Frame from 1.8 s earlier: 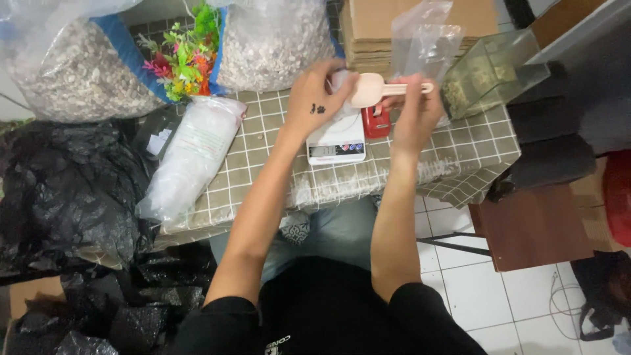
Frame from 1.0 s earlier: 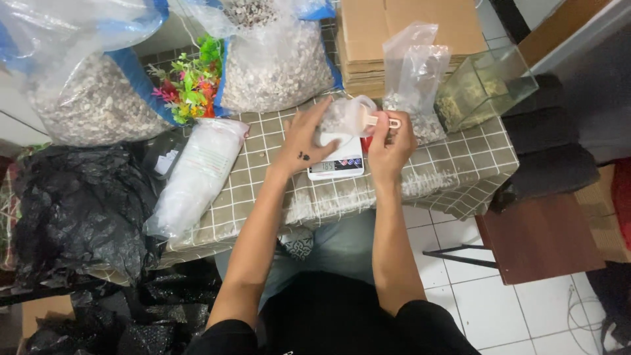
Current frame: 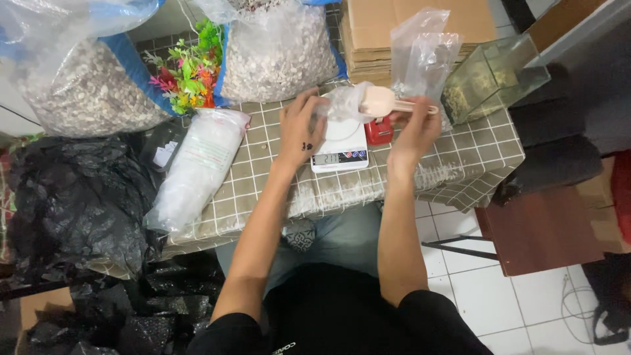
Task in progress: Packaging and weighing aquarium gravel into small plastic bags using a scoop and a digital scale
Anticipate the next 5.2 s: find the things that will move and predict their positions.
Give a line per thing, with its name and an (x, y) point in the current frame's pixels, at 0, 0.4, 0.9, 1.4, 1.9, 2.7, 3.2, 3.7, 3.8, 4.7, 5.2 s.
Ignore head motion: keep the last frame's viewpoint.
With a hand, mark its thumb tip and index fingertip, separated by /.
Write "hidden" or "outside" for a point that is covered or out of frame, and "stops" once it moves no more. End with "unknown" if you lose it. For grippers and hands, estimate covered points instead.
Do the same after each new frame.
pale pink plastic scoop: (388, 103) (415, 97) (392, 103) (412, 101) (404, 103) (427, 101) (400, 59) (323, 6) (359, 21) (356, 105) (359, 108)
small clear plastic bag of gravel: (342, 103) (341, 106) (341, 106) (341, 106) (341, 106) (341, 106) (341, 106) (341, 106) (341, 106) (333, 105) (328, 108)
left hand: (323, 117)/(329, 104) (280, 110)/(290, 87) (281, 107)/(290, 90) (276, 108)/(287, 93) (278, 109)/(289, 94) (278, 110)/(290, 95) (279, 109)/(291, 95) (281, 109)/(292, 96) (283, 107)/(294, 95) (310, 116)/(315, 92) (313, 117)/(319, 98)
right hand: (427, 99)/(411, 102) (460, 99)/(444, 101) (432, 98)/(425, 97) (456, 106)/(440, 109) (441, 103)/(430, 103) (476, 109)/(461, 107) (442, 59)/(447, 50) outside (394, 24)/(391, 16) (387, 95)/(376, 100) (401, 100)/(386, 103)

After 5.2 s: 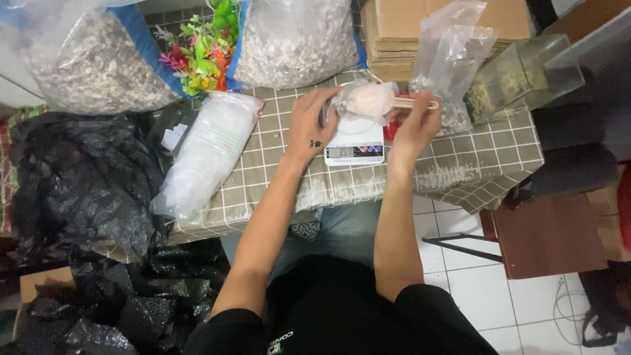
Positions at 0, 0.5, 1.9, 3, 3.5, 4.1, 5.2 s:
pale pink plastic scoop: (383, 101) (439, 94) outside (446, 95) (445, 89) (343, 88) outside
left hand: (333, 108)/(341, 88) (332, 100)/(335, 79) (318, 95)/(327, 88) (314, 96)/(324, 85) (314, 96)/(323, 85) (321, 98)/(322, 107) (324, 100)/(327, 87)
right hand: (429, 95)/(411, 98) (493, 98)/(472, 99) outside (496, 95)/(482, 97) (487, 99)/(476, 93) (368, 71)/(380, 48) outside

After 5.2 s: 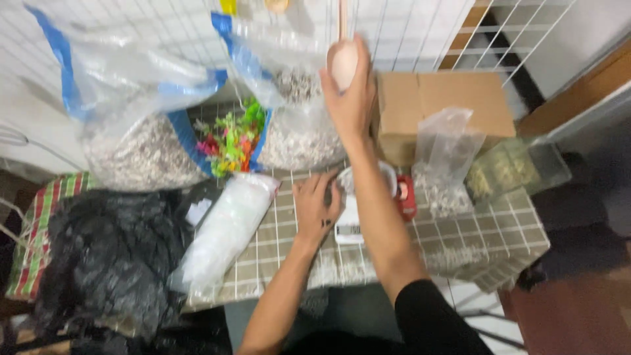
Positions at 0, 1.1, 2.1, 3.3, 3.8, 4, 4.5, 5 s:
pale pink plastic scoop: (343, 54) hidden (342, 70) hidden hidden hidden hidden hidden
small clear plastic bag of gravel: (355, 181) (357, 180) (295, 158) (300, 175) (300, 190) (305, 188) (310, 163) (298, 171)
left hand: (335, 184)/(339, 172) (342, 193)/(347, 175) (279, 164)/(288, 159) (278, 163)/(282, 159) (297, 174)/(299, 166) (290, 163)/(290, 161) (289, 159)/(294, 155) (257, 151)/(256, 136)
right hand: (324, 69)/(357, 39) (352, 182)/(364, 155) (299, 165)/(298, 161) (311, 158)/(304, 165) (296, 171)/(296, 164) (296, 169)/(295, 163) (318, 147)/(312, 154) (311, 160)/(302, 149)

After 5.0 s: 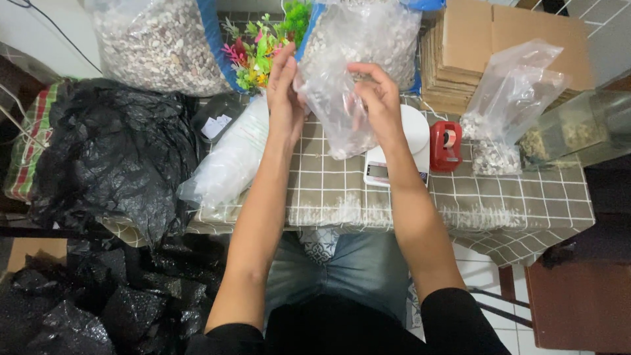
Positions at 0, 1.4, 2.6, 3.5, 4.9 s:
small clear plastic bag of gravel: (335, 101) (338, 107) (339, 112) (346, 102) (343, 114)
left hand: (295, 62)/(295, 47) (324, 78)/(325, 84) (327, 82)/(330, 79) (317, 75)/(326, 83) (333, 99)/(338, 102)
right hand: (356, 85)/(348, 70) (388, 107)/(394, 97) (447, 143)/(447, 148) (367, 82)/(365, 76) (353, 93)/(352, 94)

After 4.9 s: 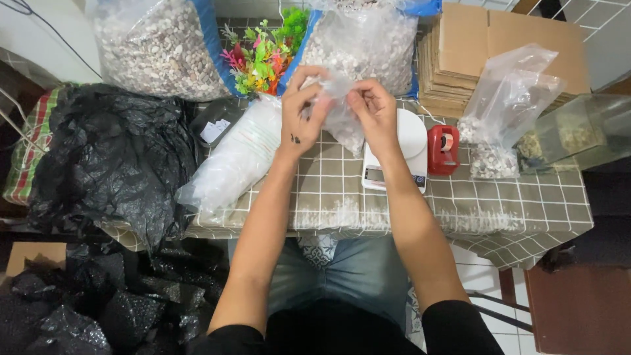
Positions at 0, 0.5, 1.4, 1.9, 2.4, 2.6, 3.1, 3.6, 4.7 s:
small clear plastic bag of gravel: (340, 112) (327, 107) (351, 90) (332, 87) (338, 79) (337, 98) (325, 85) (329, 80) (338, 82)
left hand: (329, 97)/(335, 101) (319, 76)/(318, 64) (304, 70)/(299, 43) (288, 73)/(293, 86) (331, 84)/(318, 76) (318, 101)/(320, 94) (301, 60)/(300, 62) (318, 98)/(318, 105) (319, 92)/(326, 88)
right hand: (350, 92)/(350, 93) (323, 120)/(330, 104) (371, 81)/(363, 88) (365, 84)/(357, 91) (372, 81)/(357, 87) (359, 91)/(353, 79) (349, 94)/(341, 93) (353, 86)/(353, 85) (356, 83)/(353, 82)

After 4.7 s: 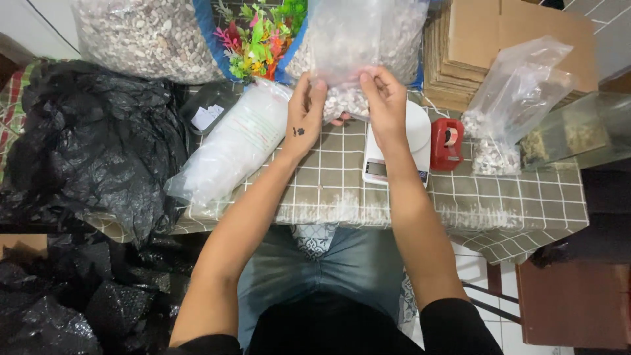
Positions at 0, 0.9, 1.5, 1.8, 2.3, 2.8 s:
small clear plastic bag of gravel: (343, 71) (351, 81) (338, 87) (331, 86) (325, 75) (333, 76)
left hand: (324, 82)/(330, 78) (333, 118)/(350, 91) (352, 121)/(357, 99) (341, 105)/(338, 103) (330, 88)/(329, 89) (331, 90)/(322, 74)
right hand: (362, 74)/(359, 72) (363, 85)/(362, 75) (360, 86)/(362, 77) (355, 89)/(355, 80) (339, 95)/(342, 79) (347, 90)/(351, 73)

